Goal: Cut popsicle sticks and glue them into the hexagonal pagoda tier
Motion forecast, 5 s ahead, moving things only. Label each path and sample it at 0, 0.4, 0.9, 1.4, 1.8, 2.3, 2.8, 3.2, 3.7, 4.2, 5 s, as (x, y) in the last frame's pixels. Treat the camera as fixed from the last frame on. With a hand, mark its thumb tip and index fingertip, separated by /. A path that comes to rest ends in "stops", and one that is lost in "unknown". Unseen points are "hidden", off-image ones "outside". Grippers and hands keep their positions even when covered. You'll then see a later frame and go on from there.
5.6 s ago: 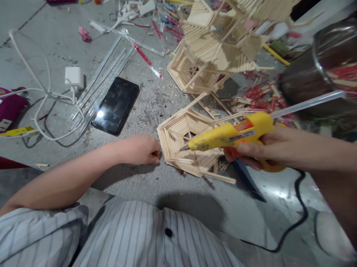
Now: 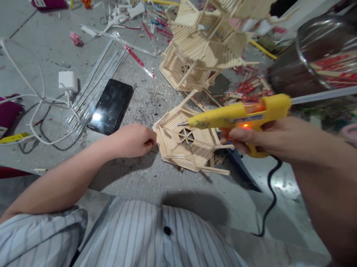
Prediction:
yellow hot glue gun: (248, 119) (308, 155) (305, 185) (284, 176) (275, 171) (273, 171) (275, 171) (280, 174) (281, 173) (269, 180) (307, 198)
hexagonal wooden pagoda tier: (186, 136) (186, 137) (186, 137) (186, 137) (186, 136) (185, 135) (186, 136) (188, 137) (189, 142) (184, 137) (181, 124)
left hand: (149, 144)/(153, 149) (141, 120)/(146, 118) (151, 126)/(149, 134) (159, 131)/(160, 136) (159, 130)/(160, 136) (160, 129)/(158, 136) (154, 139)/(156, 139) (168, 158)/(173, 151) (159, 156)/(162, 148) (152, 150)/(153, 136) (148, 135)/(142, 121)
right hand: (222, 131)/(223, 141) (324, 165)/(270, 152) (314, 190)/(261, 171) (288, 181)/(247, 168) (280, 178)/(244, 168) (278, 176)/(243, 167) (282, 176)/(247, 169) (288, 178)/(249, 168) (288, 177)/(247, 166) (276, 179)/(238, 170) (308, 194)/(258, 184)

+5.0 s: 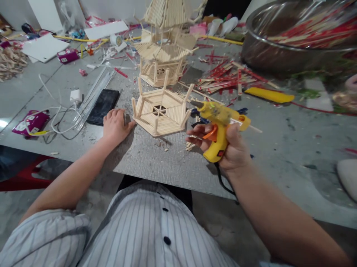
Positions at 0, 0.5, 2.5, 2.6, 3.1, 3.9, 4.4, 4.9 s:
yellow hot glue gun: (221, 121) (237, 117) (272, 124) (273, 125) (263, 125) stops
hexagonal wooden pagoda tier: (160, 111) (159, 111) (152, 114) stops
blue cutting shears: (201, 118) (201, 118) (201, 118) (201, 118) (209, 119) hidden hidden hidden
left hand: (133, 124)/(128, 114) (159, 133)/(157, 131) (143, 137)/(140, 140) (144, 137)/(141, 140) (144, 135)/(140, 138) (179, 161)/(176, 159) (204, 152)/(211, 136) (205, 165)/(188, 163)
right hand: (237, 124)/(209, 133) (258, 122)/(221, 129) (264, 116)/(280, 129) (267, 114)/(284, 127) (212, 131)/(217, 131) (254, 113)/(245, 106) (270, 136)/(252, 135) (273, 113)/(218, 138)

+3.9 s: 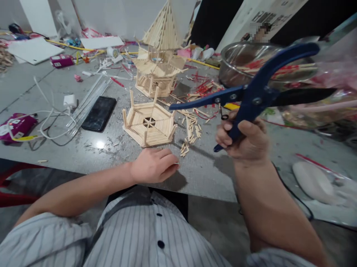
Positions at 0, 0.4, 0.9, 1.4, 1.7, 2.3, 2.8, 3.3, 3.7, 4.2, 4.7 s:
blue cutting shears: hidden hidden (201, 119) (228, 130) (235, 145) (231, 157) (233, 173) (221, 182) (217, 175) (235, 175) (231, 152)
left hand: (178, 166)/(175, 164) (201, 158)/(207, 143) (202, 170)/(186, 168) (197, 180)/(189, 176) (188, 186)/(195, 187) (187, 176)/(181, 175) (186, 175)/(179, 171) (186, 178)/(178, 172) (185, 176)/(178, 172) (184, 175)/(177, 173) (182, 170)/(178, 173)
right hand: (240, 125)/(231, 119) (251, 144)/(237, 142) (251, 125)/(212, 145) unknown

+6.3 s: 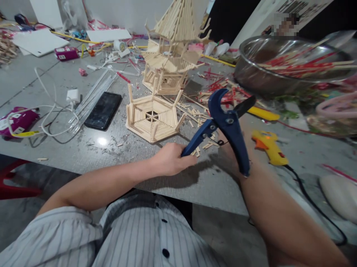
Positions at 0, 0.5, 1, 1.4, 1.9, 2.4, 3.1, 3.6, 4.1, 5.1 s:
blue cutting shears: (225, 121) (218, 118) (214, 116) (203, 122) (195, 126) (192, 128) (200, 129) stops
short wooden stick: hidden hidden hidden (228, 128) (232, 127) (203, 128) (166, 129) (144, 129) stops
left hand: (199, 159)/(183, 162) (198, 154)/(181, 158) (192, 146)/(191, 148) (186, 144)/(184, 149) (184, 145)/(178, 147) (184, 152)/(177, 141) (118, 118)/(122, 118) (125, 124)/(128, 124) (126, 125)/(130, 126) (128, 125)/(130, 127)

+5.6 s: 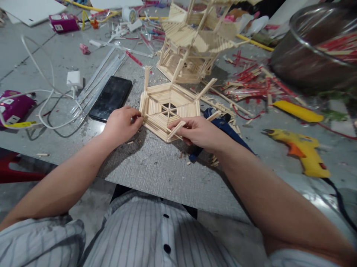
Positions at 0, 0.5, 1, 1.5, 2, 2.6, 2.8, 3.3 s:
short wooden stick: (157, 124) (157, 123) (157, 123) (157, 124) (157, 125) (156, 125) (155, 127) (183, 127)
left hand: (140, 119)/(140, 121) (140, 119)/(140, 119) (140, 119)/(141, 119) (140, 119)/(140, 119) (143, 119)/(140, 120) (142, 119)/(140, 120) (141, 118)/(139, 120) (126, 115)/(128, 116)
right hand: (171, 131)/(173, 135) (170, 130)/(170, 134) (171, 130)/(169, 132) (170, 130)/(168, 132) (170, 132)/(173, 137) (166, 137)/(168, 139) (168, 136)/(171, 141) (180, 131)/(172, 128)

